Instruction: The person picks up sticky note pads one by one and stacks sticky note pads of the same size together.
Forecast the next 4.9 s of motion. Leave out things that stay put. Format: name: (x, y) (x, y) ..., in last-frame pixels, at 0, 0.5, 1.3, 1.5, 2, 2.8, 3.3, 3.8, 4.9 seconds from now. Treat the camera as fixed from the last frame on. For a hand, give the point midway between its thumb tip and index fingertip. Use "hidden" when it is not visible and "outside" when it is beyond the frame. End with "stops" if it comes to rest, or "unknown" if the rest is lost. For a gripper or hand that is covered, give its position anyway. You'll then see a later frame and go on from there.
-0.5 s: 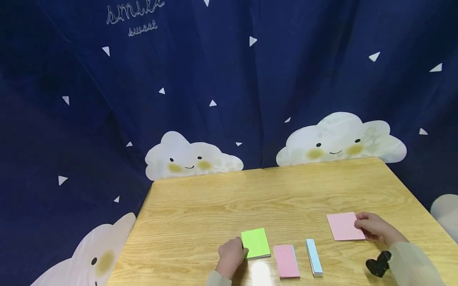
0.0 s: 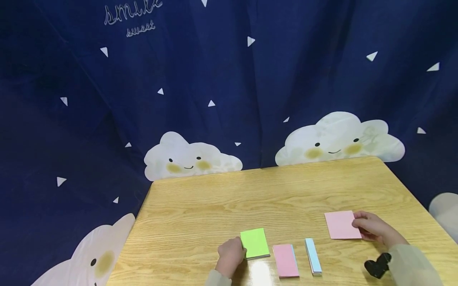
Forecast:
square light pink sticky note pad: (343, 225) (343, 224) (328, 211) (324, 208) (310, 203) (288, 203) (273, 208) (261, 222) (255, 240)
right hand: (354, 221) (355, 219) (340, 208) (335, 204) (320, 199) (299, 197) (284, 203) (273, 217) (265, 235)

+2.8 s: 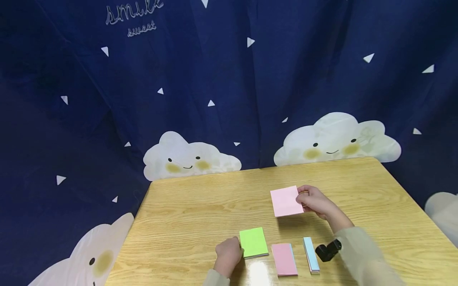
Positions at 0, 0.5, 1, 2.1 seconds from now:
square light pink sticky note pad: (287, 202) (272, 207) (260, 221) (254, 239)
right hand: (298, 196) (283, 202) (271, 216) (264, 234)

